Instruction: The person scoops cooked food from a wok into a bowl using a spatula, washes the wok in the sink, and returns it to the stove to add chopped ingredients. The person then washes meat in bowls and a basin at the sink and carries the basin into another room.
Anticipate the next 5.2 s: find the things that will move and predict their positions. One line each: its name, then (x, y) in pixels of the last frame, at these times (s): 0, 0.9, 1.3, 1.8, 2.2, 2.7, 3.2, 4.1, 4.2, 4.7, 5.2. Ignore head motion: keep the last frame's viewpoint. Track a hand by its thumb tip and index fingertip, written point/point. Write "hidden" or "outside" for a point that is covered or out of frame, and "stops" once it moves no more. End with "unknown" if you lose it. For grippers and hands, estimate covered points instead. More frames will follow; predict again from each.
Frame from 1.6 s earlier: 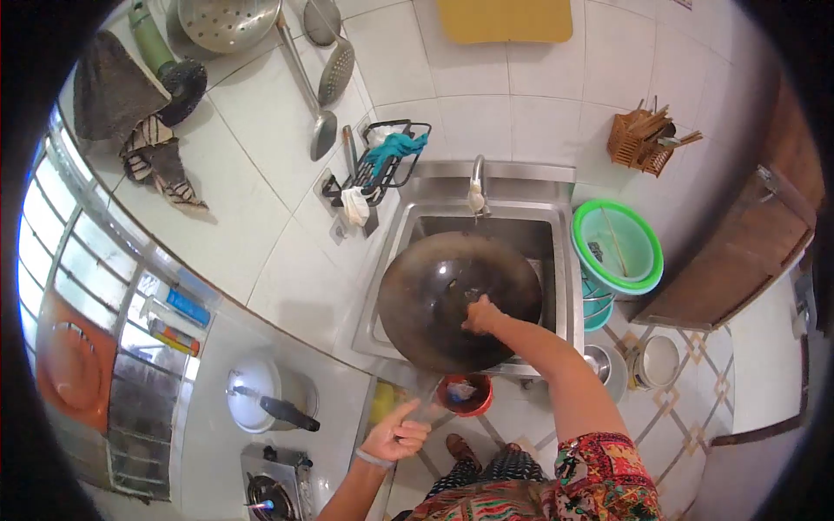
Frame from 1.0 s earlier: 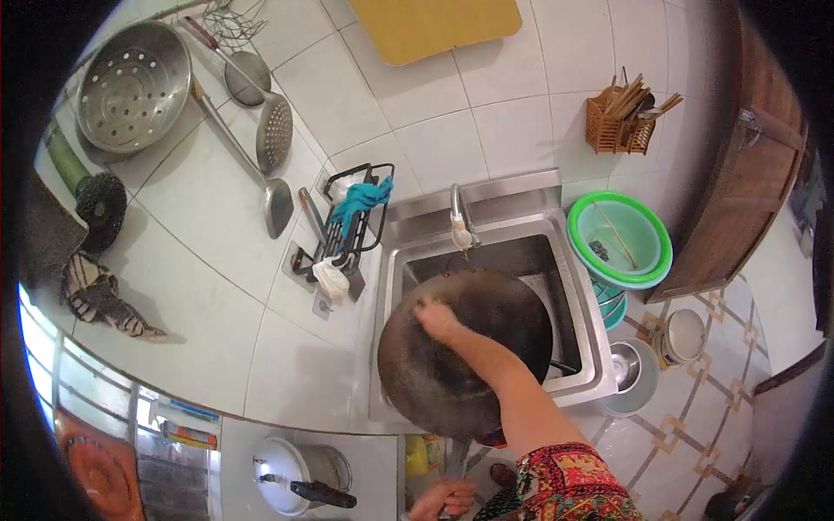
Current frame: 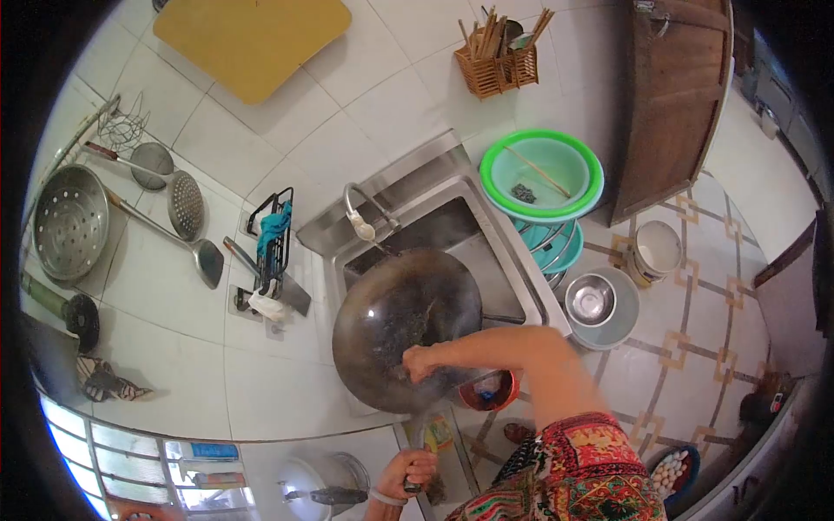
black wok: (407, 331) (411, 327) (408, 329) (411, 327) (409, 326) (400, 313) (372, 308) (396, 291) (394, 293) (370, 324) (342, 395)
metal spatula: (502, 319) (502, 319) (502, 319) (502, 319) (502, 319) (502, 319) (502, 319) (478, 298) (482, 290) (510, 255) (459, 269)
dark scouring rag: (401, 371) hidden hidden (388, 311) hidden hidden hidden (479, 292) stops
left hand: (427, 454)/(421, 457) (414, 456)/(415, 467) (424, 451)/(418, 455) (414, 449)/(423, 454) (416, 447)/(430, 447) (388, 395)/(377, 400) (363, 376)/(356, 381) (424, 393)/(433, 386) (427, 396)/(433, 392) (389, 415)/(386, 428) (322, 474)/(327, 467)
right hand: (419, 375)/(423, 371) (393, 294)/(391, 292) (400, 365)/(395, 361) (399, 316)/(400, 313) (421, 367)/(419, 365) (475, 279)/(475, 277) (480, 280)/(476, 278) (500, 318)/(500, 319) (508, 304)/(507, 303) (555, 267)/(548, 260) (498, 274)/(491, 269)

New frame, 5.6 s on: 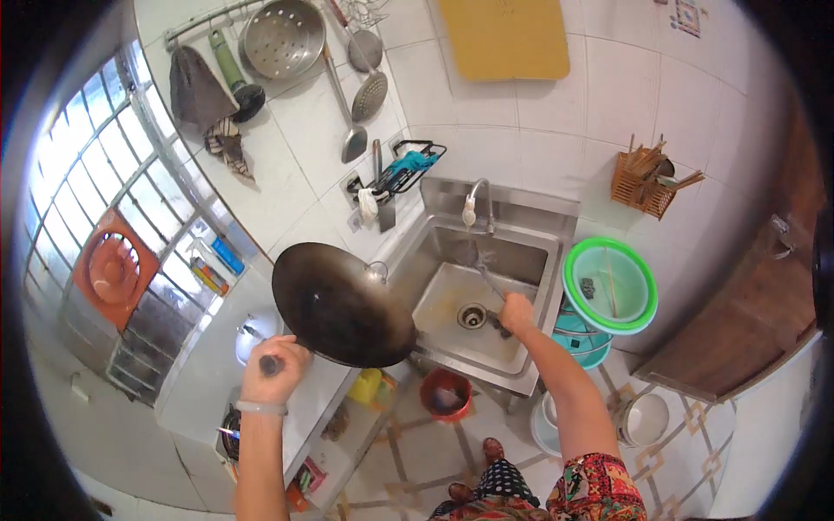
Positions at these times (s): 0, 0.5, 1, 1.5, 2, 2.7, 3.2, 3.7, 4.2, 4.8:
black wok: (343, 306) (302, 387) (219, 430) (202, 425) (204, 427) (211, 434) (208, 437) stops
metal spatula: (494, 285) (484, 276) (456, 278) (456, 280) (401, 329) (205, 411) (206, 430) (198, 493) outside outside
left hand: (281, 334)/(280, 345) (254, 460)/(266, 468) (206, 483)/(210, 486) (204, 468)/(209, 470) (217, 466)/(219, 467) (233, 474)/(236, 475) (231, 476)/(237, 476) (216, 486)/(226, 489) outside outside
right hand: (505, 309)/(503, 299) (508, 304)/(501, 307) (492, 291)/(485, 293) (473, 297)/(467, 301) (439, 343)/(443, 340) (210, 388)/(209, 394) (224, 414)/(217, 417) (206, 459)/(202, 466) (211, 410)/(207, 410) (238, 384)/(238, 379)

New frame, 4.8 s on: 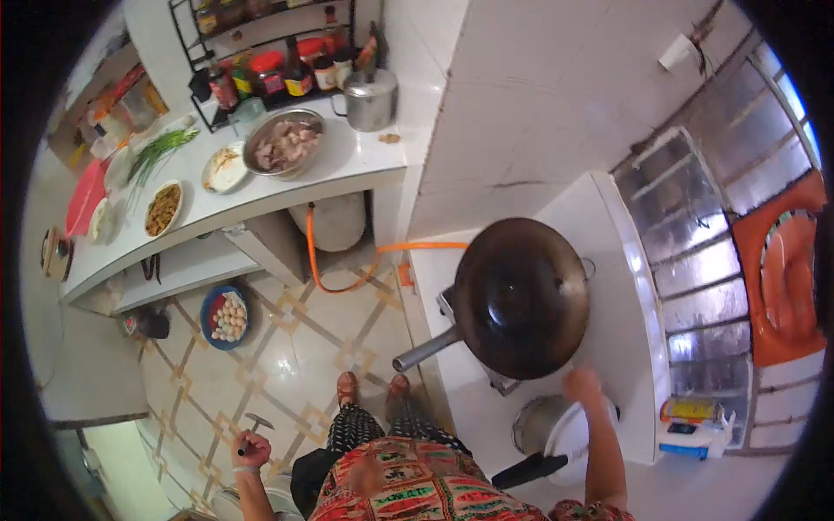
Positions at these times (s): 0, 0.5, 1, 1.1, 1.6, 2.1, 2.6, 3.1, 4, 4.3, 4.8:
metal spatula: (252, 432) (255, 457) (259, 461) (260, 458) (256, 453) (251, 451) (238, 437) (242, 364) (495, 373) (493, 368) hidden
left hand: (244, 429)/(243, 437) (251, 454)/(250, 460) (256, 460)/(257, 467) (257, 458)/(258, 465) (253, 451)/(253, 458) (249, 449)/(250, 458) (239, 433)/(238, 443) (268, 387)/(273, 397) (176, 393)/(180, 392) (152, 404)/(155, 402) (137, 377)/(141, 376)
right hand: (557, 387)/(563, 386) (454, 381)/(456, 379) (417, 370)/(417, 371) (415, 370)/(416, 371) (406, 367)/(406, 368) (393, 358)/(391, 360) (382, 359)/(380, 361) (307, 430)/(304, 427) (495, 412)/(489, 408) (483, 391)/(481, 389) (175, 222)/(180, 218)

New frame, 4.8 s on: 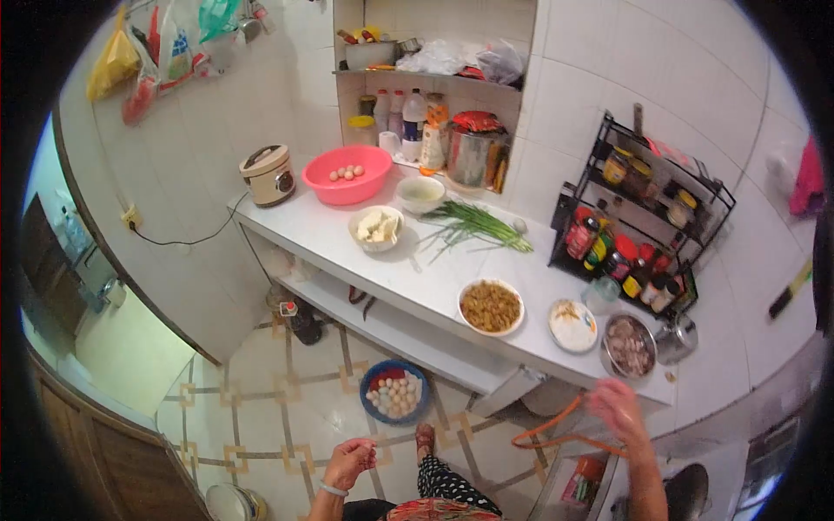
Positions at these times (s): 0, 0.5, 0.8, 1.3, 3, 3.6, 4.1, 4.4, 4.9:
white soup bowl: (421, 194) (421, 194) (421, 192) (451, 191) hidden (523, 474) (538, 486) (566, 504) (678, 502)
clear plastic wrap: (421, 190) (421, 190) (418, 188) (445, 188) hidden hidden (534, 490) (566, 508) (654, 499)
left hand: (367, 445)/(372, 446) (332, 354)/(336, 362) (307, 355)/(311, 361) (323, 308)/(327, 317) (476, 449)/(476, 452) (513, 472)/(522, 469) (531, 477)/(536, 475) (549, 486)/(550, 490) (663, 481)/(663, 488)
right hand: (607, 391)/(602, 385) (436, 207)/(431, 212) (426, 200)/(427, 201) (461, 204)/(462, 198) (521, 484)/(513, 483) (550, 499)/(542, 496) outside/(553, 513) outside outside

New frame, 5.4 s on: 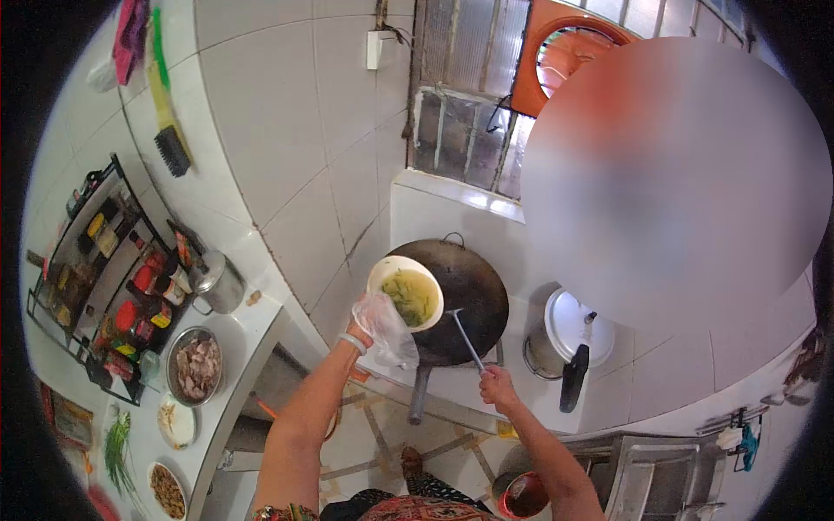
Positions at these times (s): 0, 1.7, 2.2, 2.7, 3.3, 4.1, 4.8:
white soup bowl: (405, 293) (226, 424) (170, 429) (133, 429) stops
clear plastic wrap: (387, 331) (211, 489) hidden hidden outside (574, 457) hidden
left hand: (375, 297)/(383, 295) (200, 502)/(209, 491) unknown
right hand: (480, 372)/(477, 373) (217, 431)/(220, 423) unknown

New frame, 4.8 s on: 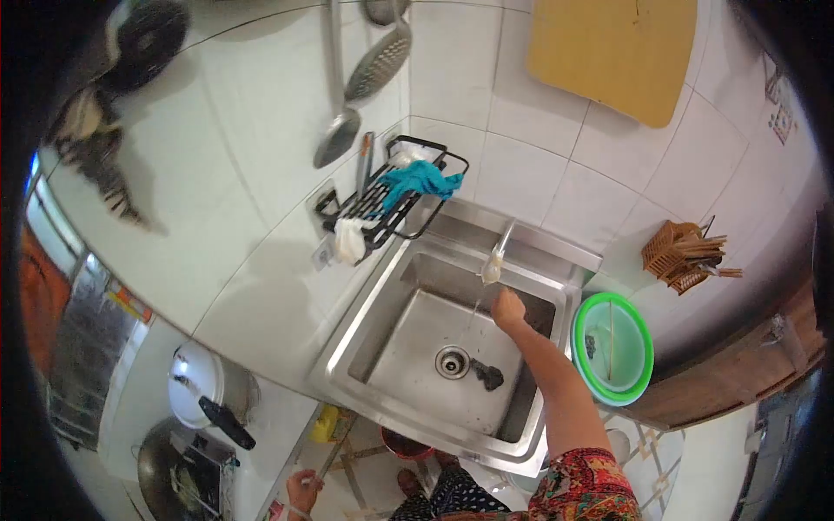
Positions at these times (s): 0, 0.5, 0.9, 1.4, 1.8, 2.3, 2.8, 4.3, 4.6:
left hand: (317, 477)/(315, 473) (415, 366)/(417, 366) (461, 279)/(477, 286) (470, 362)/(462, 359) (417, 406)/(409, 398) outside outside unknown
right hand: (493, 299)/(500, 300) (476, 287)/(478, 286) (457, 289)/(454, 291) (468, 284)/(470, 285) (464, 284)/(466, 281) (410, 365)/(410, 355) outside unknown

